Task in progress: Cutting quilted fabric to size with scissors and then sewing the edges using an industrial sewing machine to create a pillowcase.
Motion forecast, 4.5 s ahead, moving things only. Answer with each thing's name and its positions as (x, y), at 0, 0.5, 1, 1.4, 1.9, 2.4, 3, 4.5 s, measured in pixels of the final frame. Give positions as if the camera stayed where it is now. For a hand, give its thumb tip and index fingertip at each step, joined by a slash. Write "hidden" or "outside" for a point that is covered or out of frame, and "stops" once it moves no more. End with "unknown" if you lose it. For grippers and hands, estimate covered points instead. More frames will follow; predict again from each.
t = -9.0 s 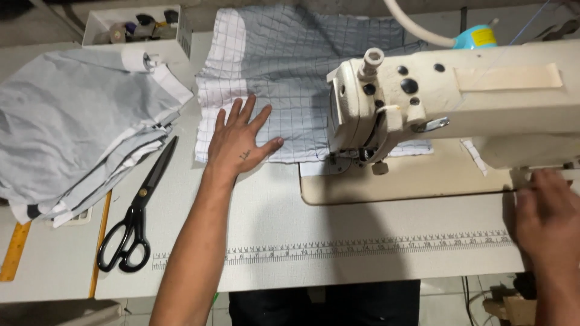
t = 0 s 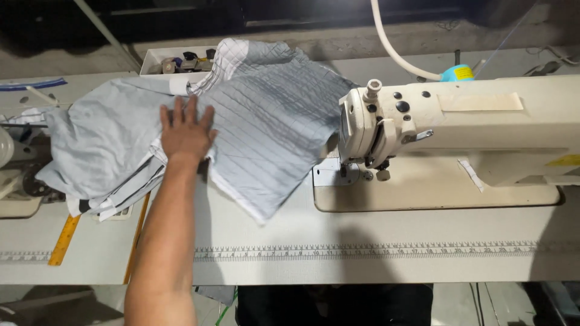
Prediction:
gray and white quilted fabric: (272, 122) (251, 135) (251, 135) (251, 135) (251, 135) (254, 133) (258, 132) (259, 134)
black tailor scissors: hidden (171, 218) (163, 260) (298, 254) (331, 261) (274, 235) (239, 230) (265, 210)
left hand: (219, 134)/(215, 113) (168, 190)/(145, 178) (165, 248)/(165, 242) (296, 258)/(296, 246) (261, 175)/(262, 181) (209, 174)/(205, 154) (215, 176)/(203, 155) (204, 176)/(197, 157)

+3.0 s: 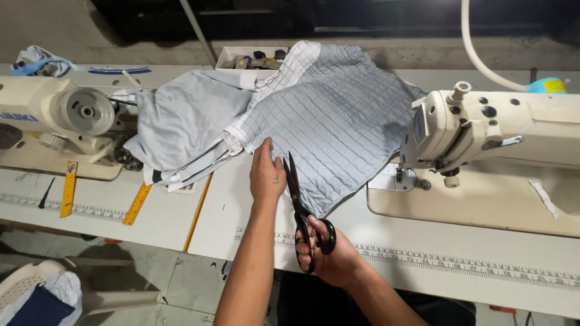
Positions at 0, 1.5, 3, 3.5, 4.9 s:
gray and white quilted fabric: (322, 122) (323, 125) (321, 124) (318, 99) (313, 94)
black tailor scissors: (298, 208) (323, 194) (400, 241) (344, 240) (288, 207)
left hand: (276, 159)/(268, 138) (266, 157)/(262, 139) (338, 210)/(331, 175) (267, 118)/(271, 126) (245, 108)/(250, 116)
right hand: (309, 217)/(299, 237) (331, 231)/(347, 223) (401, 281)/(399, 278) (365, 268)/(350, 277) (308, 220)/(290, 240)

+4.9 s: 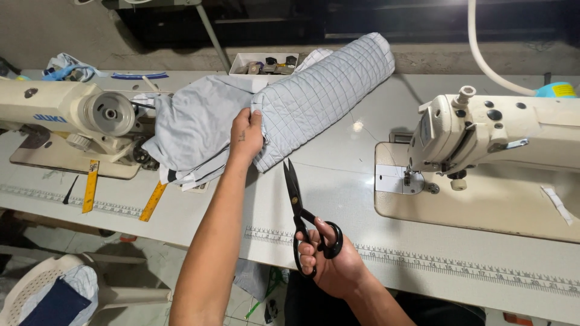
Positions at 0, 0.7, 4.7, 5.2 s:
black tailor scissors: (296, 206) (290, 199) outside outside
right hand: (315, 219)/(297, 238) (305, 208)/(294, 226) outside outside

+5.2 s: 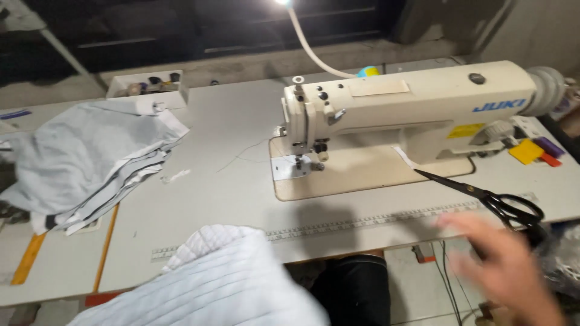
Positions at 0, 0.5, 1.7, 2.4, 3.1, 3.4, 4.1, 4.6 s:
gray and white quilted fabric: hidden (286, 262) (307, 243) (309, 235) (302, 228) stops
right hand: (461, 243)/(460, 218) (354, 215)/(318, 226) (374, 200)/(387, 170) (313, 202)/(314, 181) (305, 191)/(309, 172) (305, 189)/(308, 169) (347, 220)/(355, 191) (348, 218)/(357, 192)

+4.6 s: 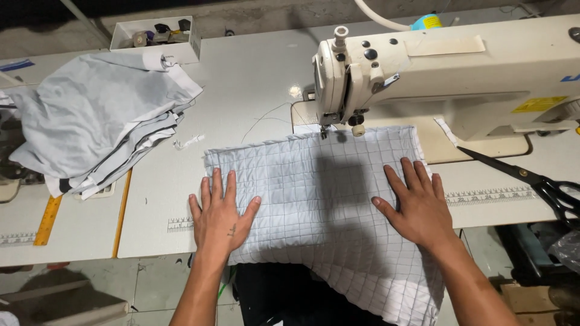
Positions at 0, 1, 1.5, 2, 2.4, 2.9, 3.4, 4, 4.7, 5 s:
gray and white quilted fabric: (324, 208) (312, 207) (309, 206) (310, 201) (309, 199) (310, 194) (308, 191) (309, 184) (308, 176) (309, 178)
left hand: (259, 196)/(232, 175) (247, 199)/(220, 178) (259, 210)/(234, 183) (259, 212)/(233, 183) (257, 205)/(232, 176) (258, 188)/(233, 160) (260, 178)/(234, 157) (259, 167)/(235, 147) (259, 151)/(235, 132) (259, 144)/(235, 125)
right hand: (374, 197)/(386, 168) (362, 200)/(375, 170) (364, 202)/(375, 167) (365, 207)/(377, 168) (363, 200)/(374, 162) (360, 184)/(371, 150) (356, 173)/(370, 146) (355, 163)/(370, 138) (352, 150)/(368, 131) (355, 149)/(371, 138)

